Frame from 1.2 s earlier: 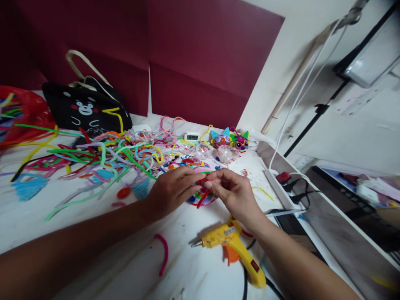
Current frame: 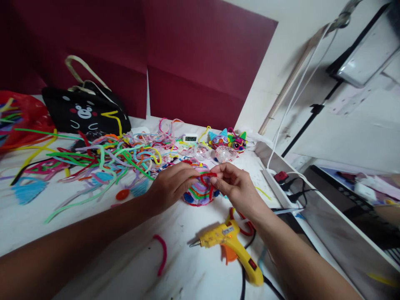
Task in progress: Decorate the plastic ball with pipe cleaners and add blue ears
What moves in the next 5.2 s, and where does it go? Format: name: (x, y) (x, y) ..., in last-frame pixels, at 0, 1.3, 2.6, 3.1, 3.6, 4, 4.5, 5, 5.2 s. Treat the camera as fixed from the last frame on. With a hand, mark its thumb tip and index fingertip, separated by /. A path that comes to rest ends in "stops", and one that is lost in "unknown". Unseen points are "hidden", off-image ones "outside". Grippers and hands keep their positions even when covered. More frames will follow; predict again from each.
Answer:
left hand: (195, 180)/(201, 176) (195, 186)/(202, 182) (192, 191)/(199, 190) (191, 193)/(199, 192) (192, 191)/(200, 191) (194, 192)/(201, 191) (194, 191)/(200, 190) (192, 181)/(200, 175) (193, 181)/(201, 176)
right hand: (208, 179)/(212, 175) (209, 180)/(204, 180) (208, 186)/(203, 186) (208, 187)/(202, 187) (216, 179)/(210, 179) (219, 180)/(214, 181) (211, 186)/(205, 186) (212, 183)/(207, 177) (212, 182)/(206, 179)

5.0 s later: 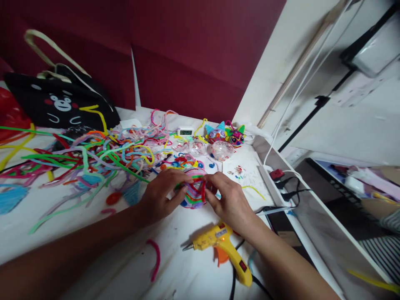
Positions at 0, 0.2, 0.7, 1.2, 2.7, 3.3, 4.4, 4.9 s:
red pipe cleaner: (200, 187) (200, 186) (201, 183) (209, 186) (214, 192) (211, 196) (209, 205) (208, 199)
left hand: (185, 188)/(193, 182) (186, 189)/(194, 184) (189, 189)/(197, 187) (196, 187)/(196, 189) (212, 196)/(211, 201) (210, 199)/(206, 205) (214, 200)/(205, 212) (211, 195)/(206, 205)
right hand: (206, 190)/(201, 184) (206, 189)/(200, 185) (209, 189)/(199, 186) (207, 194)/(205, 188) (220, 195)/(214, 193) (215, 201)/(214, 203) (217, 200)/(211, 202) (217, 196)/(209, 194)

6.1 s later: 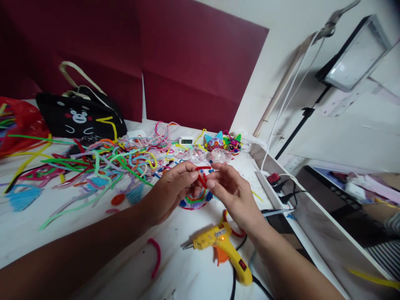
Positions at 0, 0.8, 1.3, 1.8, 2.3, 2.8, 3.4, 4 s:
red pipe cleaner: (203, 177) (206, 181) (206, 180) (207, 181) (207, 182) (208, 183) (210, 180) (209, 186)
left hand: (200, 174)/(198, 180) (202, 176)/(198, 185) (202, 177)/(197, 186) (203, 177)/(196, 185) (203, 178)/(196, 188) (202, 180)/(195, 190) (203, 183)/(202, 180) (203, 185)/(202, 180)
right hand: (208, 182)/(211, 167) (206, 187)/(215, 171) (207, 191)/(217, 171) (208, 191)/(221, 172) (207, 195)/(220, 175) (209, 197)/(221, 175) (212, 188)/(217, 174) (210, 182)/(210, 182)

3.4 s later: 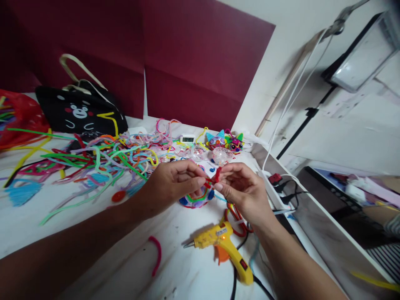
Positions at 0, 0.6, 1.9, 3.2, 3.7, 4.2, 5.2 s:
red pipe cleaner: (213, 179) (212, 185) (209, 185) (206, 178) (203, 184) (204, 185) (201, 178)
left hand: (207, 182)/(205, 179) (206, 184)/(205, 179) (208, 178)/(202, 185) (215, 194)/(206, 197) (209, 196)/(201, 209) (204, 193)/(196, 205) (196, 182)/(183, 195)
right hand: (216, 187)/(221, 173) (214, 181)/(213, 180) (213, 185)/(213, 186) (214, 184)/(216, 183) (210, 189)/(211, 189) (207, 190)/(209, 188) (202, 179)/(204, 176)

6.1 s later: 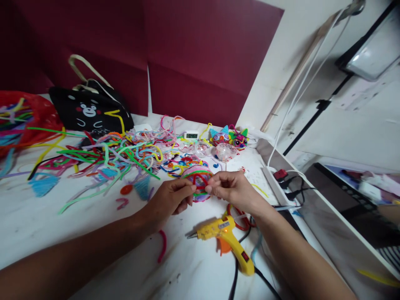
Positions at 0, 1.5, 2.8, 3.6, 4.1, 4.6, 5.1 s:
left hand: (199, 188)/(191, 200) (202, 188)/(203, 195) (188, 176)/(195, 171) (194, 179)/(199, 179) (195, 179)/(200, 178) (194, 180)/(198, 174) (195, 180)/(199, 177)
right hand: (205, 191)/(209, 191) (205, 182)/(205, 182) (208, 187)/(202, 182) (210, 186)/(202, 180) (209, 186)/(203, 179) (208, 186)/(204, 178) (213, 181)/(205, 175)

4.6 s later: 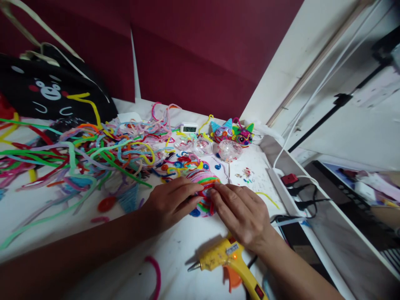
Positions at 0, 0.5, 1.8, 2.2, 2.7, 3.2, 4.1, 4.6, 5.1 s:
red pipe cleaner: (208, 193) (211, 193) (210, 192) (211, 195) (208, 237) (203, 250) (188, 242) (178, 248) (189, 243)
yellow hot glue gun: (229, 257) (229, 257) (229, 257) (229, 257) (229, 257) (231, 260) (232, 265) (227, 269) (223, 291)
left hand: (197, 197)/(204, 191) (198, 197)/(205, 194) (199, 198)/(204, 195) (199, 199)/(204, 195) (212, 232)/(212, 237) (205, 247)/(196, 248) (191, 240)/(187, 236) (187, 235)/(183, 233) (189, 240)/(185, 239)
right hand: (217, 208)/(211, 196) (224, 202)/(214, 194) (212, 206)/(219, 211) (219, 208)/(221, 213) (223, 249)/(223, 257) (245, 279)/(241, 252) (245, 285)/(250, 282) (242, 287)/(240, 274) (245, 227)/(248, 220)

